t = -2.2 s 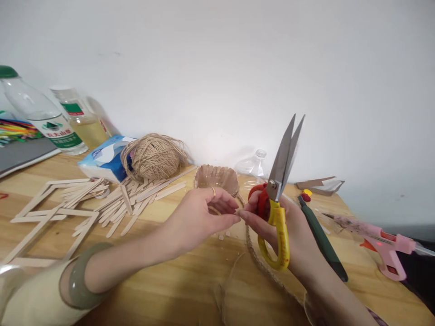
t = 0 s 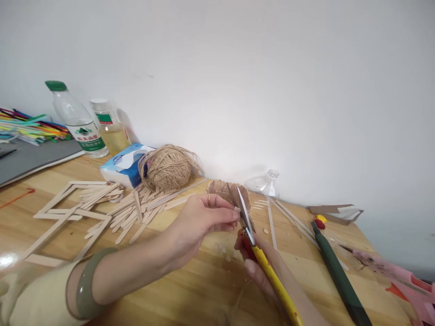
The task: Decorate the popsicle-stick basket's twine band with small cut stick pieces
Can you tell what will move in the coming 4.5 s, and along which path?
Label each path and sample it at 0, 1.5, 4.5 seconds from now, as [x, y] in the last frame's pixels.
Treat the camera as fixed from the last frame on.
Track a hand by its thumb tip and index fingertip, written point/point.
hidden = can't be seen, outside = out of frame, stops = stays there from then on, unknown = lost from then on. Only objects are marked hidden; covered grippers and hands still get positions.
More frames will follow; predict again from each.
scissors with red and yellow handles: [255, 247] [426, 319] [274, 287]
popsicle-stick basket with twine band: [225, 190] [225, 190] [220, 203]
left hand: [243, 215]/[234, 214] [242, 252]/[248, 260] [211, 210]/[207, 211]
right hand: [238, 260]/[235, 251] [369, 292]/[341, 296] [224, 244]/[221, 248]

